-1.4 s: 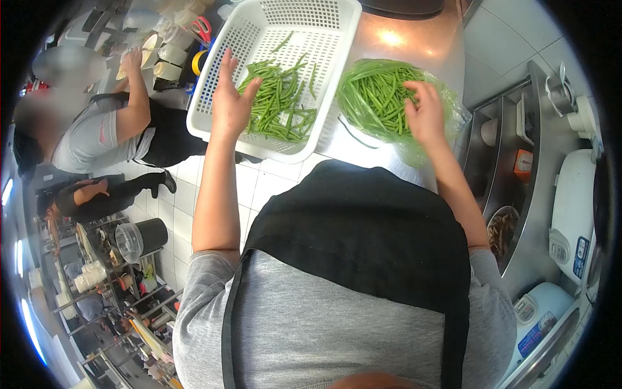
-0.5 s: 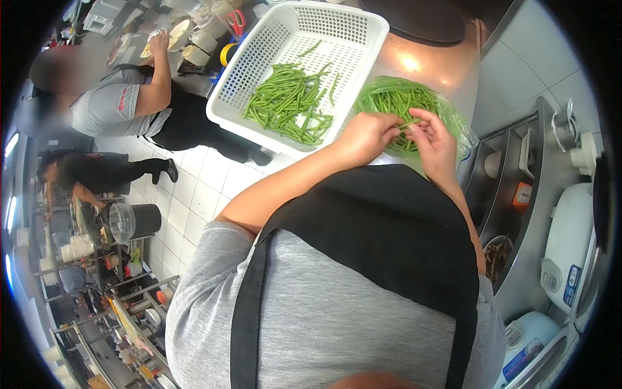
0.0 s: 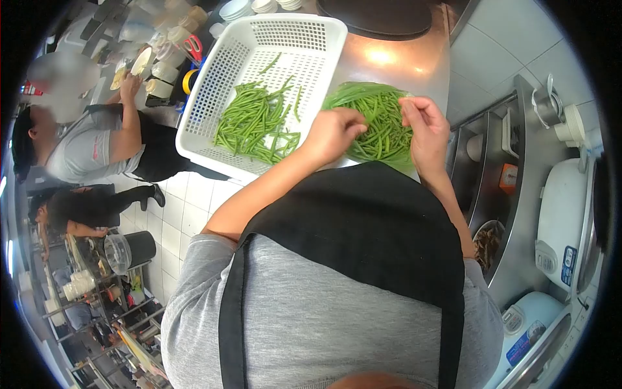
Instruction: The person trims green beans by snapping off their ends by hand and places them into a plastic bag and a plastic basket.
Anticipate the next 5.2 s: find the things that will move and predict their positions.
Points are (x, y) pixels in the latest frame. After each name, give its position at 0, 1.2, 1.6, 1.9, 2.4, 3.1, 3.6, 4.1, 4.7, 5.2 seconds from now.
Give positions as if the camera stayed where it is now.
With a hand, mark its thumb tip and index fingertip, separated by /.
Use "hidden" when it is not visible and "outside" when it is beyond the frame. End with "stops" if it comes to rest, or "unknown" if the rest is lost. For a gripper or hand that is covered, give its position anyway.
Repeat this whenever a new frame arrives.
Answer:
green bean: (367, 126) (273, 133) hidden hidden hidden hidden hidden hidden hidden hidden
small bunch of green beans: hidden hidden (263, 104) (272, 91) (311, 103) (317, 107) (366, 106) (362, 95) (381, 93) (372, 109)
left hand: (360, 129)/(360, 123) (275, 142)/(274, 129) (261, 111)/(256, 109) (261, 80)/(256, 80) (302, 99)/(296, 94) (312, 104)/(314, 105) (365, 107)/(366, 102) (349, 97)/(357, 93) (375, 100)/(376, 94) (369, 102)/(366, 99)
right hand: (395, 110)/(394, 105) (415, 100)/(406, 105) (386, 132)/(387, 116) (368, 120)/(367, 112) (335, 117)/(330, 112) (343, 116)/(331, 112) (405, 120)/(402, 116) (368, 109)/(370, 103) (390, 93)/(387, 90) (389, 102)/(388, 96)

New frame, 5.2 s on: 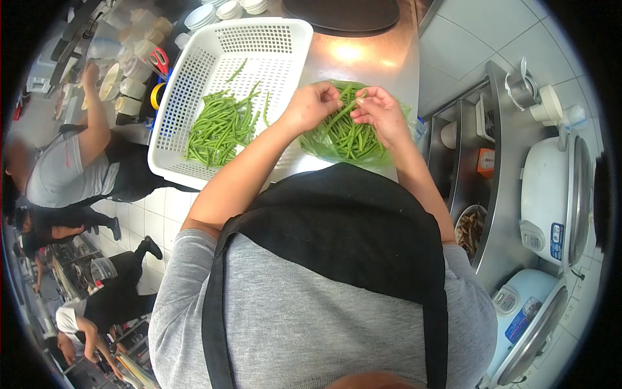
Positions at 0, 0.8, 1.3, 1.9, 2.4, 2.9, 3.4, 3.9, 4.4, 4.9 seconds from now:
small bunch of green beans: (342, 109) (346, 109) (346, 107) (346, 107) (342, 109) (315, 86) (315, 85) (311, 86) (180, 62) hidden
left hand: (338, 102)/(335, 99) (337, 110)/(332, 111) (338, 113)/(328, 115) (343, 113)/(341, 121) (339, 115)/(340, 124) (321, 84)/(326, 82) (326, 87)/(329, 84) (322, 89)/(325, 84) (194, 67)/(202, 57) (239, 110)/(234, 85)
right hand: (359, 100)/(358, 94) (362, 115)/(363, 110) (373, 93)/(367, 94) (375, 85)/(369, 91) (346, 111)/(346, 110) (345, 115)/(344, 110) (334, 113)/(335, 106) (334, 111)/(334, 110) (383, 93)/(373, 95) (330, 121)/(331, 112)

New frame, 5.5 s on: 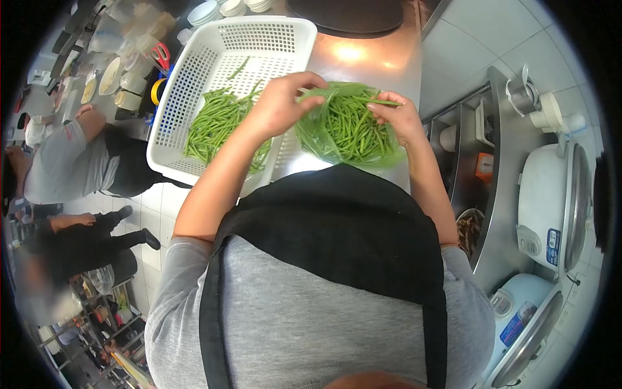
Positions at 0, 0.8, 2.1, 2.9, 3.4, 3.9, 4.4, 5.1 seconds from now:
small bunch of green beans: (383, 102) (353, 105) (347, 107) (322, 91) (329, 94) (323, 90) (329, 95) (202, 117)
left hand: (320, 102)/(323, 85) (346, 115)/(347, 113) (337, 114)/(334, 114) (324, 81)/(332, 84) (334, 94)/(339, 96) (321, 83)/(330, 85) (331, 92)/(340, 94) (207, 128)/(200, 111)
right hand: (369, 105)/(371, 101) (362, 106)/(360, 97) (362, 114)/(358, 105) (342, 108)/(338, 106) (345, 115)/(344, 111) (360, 96)/(353, 100) (344, 119)/(344, 118) (356, 123)/(352, 119)

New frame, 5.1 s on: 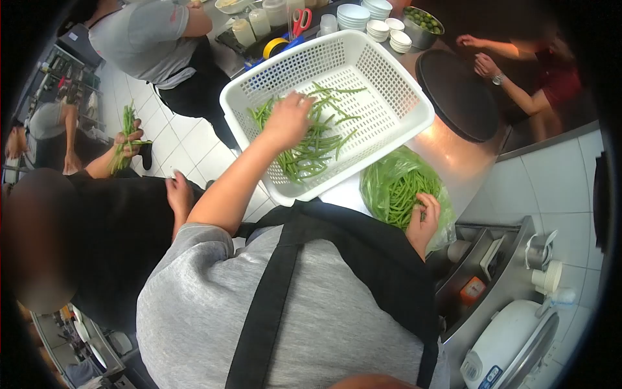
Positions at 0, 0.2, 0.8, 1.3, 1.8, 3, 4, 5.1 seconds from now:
left hand: (306, 117)/(312, 99) (286, 118)/(287, 105) (301, 141)/(305, 141) (290, 137)/(291, 130) (321, 146)/(324, 146) (292, 100)/(296, 100) (297, 102)/(300, 100) (275, 114)/(278, 115)

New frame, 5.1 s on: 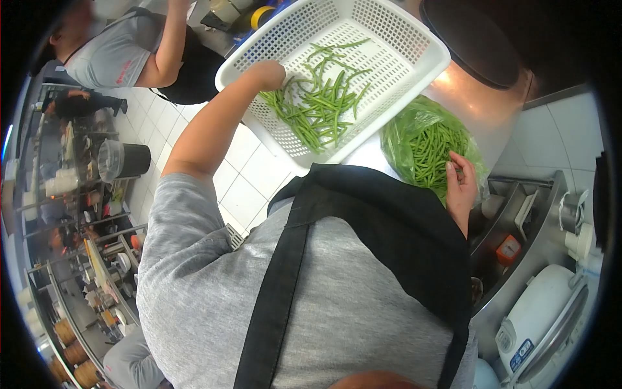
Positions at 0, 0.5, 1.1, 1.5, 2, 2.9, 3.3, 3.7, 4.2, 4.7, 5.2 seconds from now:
small bunch of green beans: hidden hidden hidden hidden hidden hidden hidden hidden (483, 141) (462, 137) (439, 130)
left hand: (276, 83)/(279, 83) (295, 95)/(298, 88) (303, 75)/(306, 72) (425, 146)/(430, 142) (378, 61)/(378, 49) (345, 60)/(357, 60) (346, 60)/(345, 57) (422, 128)/(433, 127) (421, 107)/(432, 101) (454, 140)/(452, 145) (437, 138)/(438, 138)
right hand: (449, 165)/(451, 155) (451, 166)/(453, 156) (453, 168)/(456, 157) (453, 168)/(456, 157) (444, 167)/(446, 155) (439, 174)/(442, 163) (475, 179)/(476, 178) (431, 125)/(437, 121) (473, 139)/(474, 135) (478, 139)/(476, 131) (477, 156)/(476, 152)

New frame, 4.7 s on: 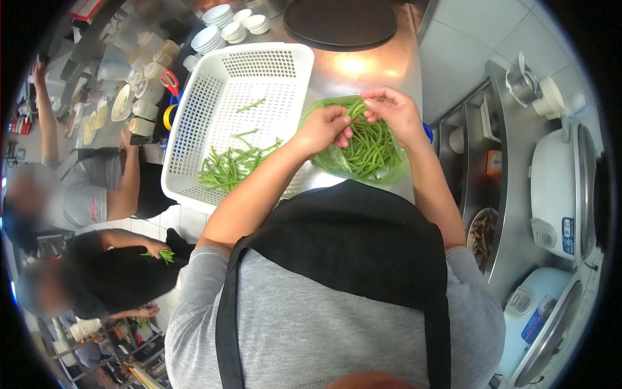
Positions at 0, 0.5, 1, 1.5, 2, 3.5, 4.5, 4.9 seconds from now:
small bunch of green beans: (355, 111) (337, 120) (341, 132) (349, 132) (348, 156) (352, 151) (288, 122) (305, 120)
left hand: (350, 119)/(354, 124) (339, 127)/(342, 126) (339, 130)/(345, 136) (347, 140)/(349, 150) (346, 158)/(343, 161) (352, 157)/(348, 165) (297, 118)/(302, 118) (315, 118)/(321, 118)
right hand: (366, 102)/(362, 97) (382, 114)/(381, 112) (355, 133)/(355, 128) (372, 127)/(370, 124) (365, 157)/(368, 154) (366, 146)/(369, 147) (340, 112)/(336, 115) (330, 130)/(327, 132)

